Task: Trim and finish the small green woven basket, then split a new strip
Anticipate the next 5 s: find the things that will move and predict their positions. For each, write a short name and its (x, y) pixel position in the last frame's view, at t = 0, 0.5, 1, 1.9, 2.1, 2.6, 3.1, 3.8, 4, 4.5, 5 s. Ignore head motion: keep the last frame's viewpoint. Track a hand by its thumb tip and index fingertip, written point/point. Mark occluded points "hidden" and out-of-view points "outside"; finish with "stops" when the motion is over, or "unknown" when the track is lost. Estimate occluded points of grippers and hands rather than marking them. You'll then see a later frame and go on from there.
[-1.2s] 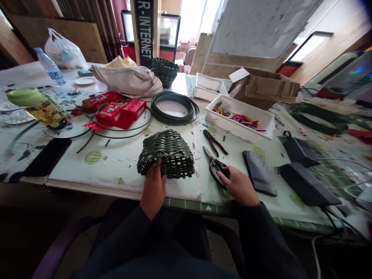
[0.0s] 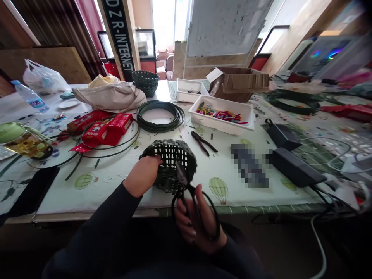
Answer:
small green woven basket: (170, 164) (172, 168) (170, 169) (162, 169) (161, 168) (156, 162) (159, 157) (149, 160) (151, 160) (143, 160) (143, 158)
black-handled scissors: (191, 200) (178, 211) (176, 210) (174, 210) (172, 211) (173, 200) (175, 191) (175, 195) (173, 195) (174, 186) (169, 186)
left hand: (159, 162)/(161, 164) (162, 164)/(160, 164) (159, 162)/(162, 166) (156, 178)/(157, 177) (155, 177)/(156, 179) (154, 168)/(155, 170) (152, 167)/(154, 166) (149, 168)/(153, 166) (151, 170)/(153, 170) (151, 171)/(152, 170) (148, 168)/(151, 168)
right hand: (195, 182)/(182, 209) (183, 191)/(174, 221) (182, 192)/(170, 219) (180, 192)/(169, 220) (179, 193)/(167, 221) (176, 183)/(167, 209) (174, 174)/(172, 200) (173, 173)/(170, 203) (170, 173)/(169, 199) (167, 165)/(171, 190) (161, 165)/(165, 188)

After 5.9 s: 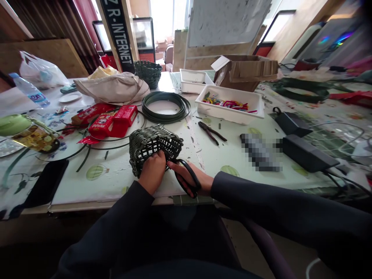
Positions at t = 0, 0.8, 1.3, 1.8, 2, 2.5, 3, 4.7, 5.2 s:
black-handled scissors: (184, 174) (184, 178) (186, 184) (221, 199) (235, 201) (239, 200) (203, 196) (178, 185) (192, 191)
left hand: (159, 159)/(161, 160) (158, 161)/(161, 160) (155, 163)/(159, 162) (176, 179)/(181, 168) (193, 169)/(198, 156) (226, 135)/(215, 123) (134, 168)/(108, 152) unknown
right hand: (168, 160)/(185, 179) (168, 169)/(183, 187) (181, 166)/(185, 195) (215, 180)/(213, 208) (229, 184)/(226, 210) (234, 188)/(232, 214) (207, 186)/(202, 214) (172, 170)/(170, 194) (185, 180)/(186, 203)

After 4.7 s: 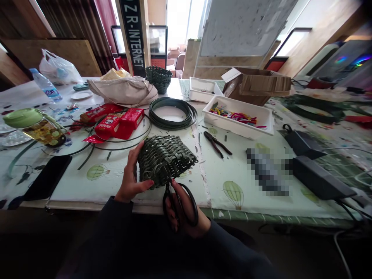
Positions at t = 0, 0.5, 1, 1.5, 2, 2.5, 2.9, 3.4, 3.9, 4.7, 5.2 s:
small green woven basket: hidden (163, 159) (164, 152) (170, 152) (170, 151) (173, 152) (172, 153) (175, 153) stops
black-handled scissors: (177, 198) (191, 207) (217, 169) (221, 170) stops
right hand: (172, 179)/(168, 205) (185, 192)/(184, 217) (219, 173)/(225, 175) (163, 156)/(161, 157) (160, 157)/(159, 156) (161, 160)/(160, 155) (162, 157)/(159, 155) (164, 150)/(162, 158) (159, 153)/(162, 161) unknown

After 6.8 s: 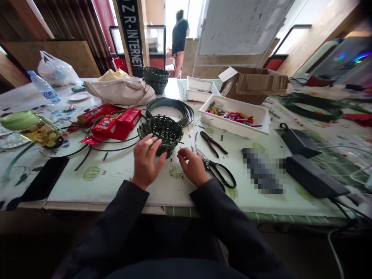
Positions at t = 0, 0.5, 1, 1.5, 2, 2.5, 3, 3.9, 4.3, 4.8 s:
small green woven basket: (161, 135) (156, 137) (156, 136) (157, 138) (162, 154) (162, 151) (161, 150) stops
left hand: (164, 155)/(163, 141) (157, 154)/(153, 144) (171, 149)/(164, 148) (167, 154)/(156, 151) (172, 150)/(163, 144) (172, 137)/(156, 145) (171, 133)/(153, 143) (171, 130)/(154, 141) (172, 131)/(154, 142) (170, 130)/(152, 140)
right hand: (180, 156)/(176, 154) (173, 153)/(173, 149) (174, 153)/(174, 157) (168, 162)/(170, 168) (175, 173)/(175, 183) (170, 160)/(165, 159) (169, 163)/(171, 163) (167, 153)/(179, 158) (171, 156)/(174, 161) (169, 154)/(170, 159)

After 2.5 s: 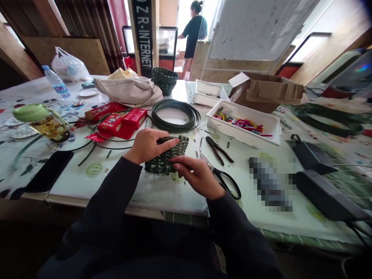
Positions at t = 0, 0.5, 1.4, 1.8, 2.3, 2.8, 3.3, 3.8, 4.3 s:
left hand: (178, 141)/(160, 148) (178, 137)/(158, 146) (178, 134)/(159, 144) (178, 135)/(159, 145) (177, 134)/(157, 142) stops
right hand: (174, 165)/(169, 163) (173, 167)/(174, 168) (172, 158)/(183, 164) (175, 160)/(178, 166) (173, 159)/(173, 164) (178, 158)/(168, 161) (170, 161)/(169, 166) (167, 155)/(177, 142) (169, 155)/(186, 131)

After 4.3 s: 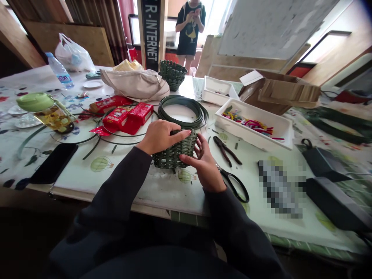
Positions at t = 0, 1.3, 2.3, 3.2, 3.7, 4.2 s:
small green woven basket: (174, 150) (174, 154) (176, 163) (180, 160) (181, 159) (178, 165)
left hand: (190, 132)/(168, 139) (192, 137)/(168, 144) (164, 181)/(148, 143) (162, 192)/(154, 143) (168, 184)/(154, 143) (162, 176)/(152, 143)
right hand: (180, 154)/(197, 130) (181, 163)/(199, 138) (190, 167)/(191, 158) (170, 175)/(173, 164) (173, 180)/(171, 170) (222, 185)/(229, 185)

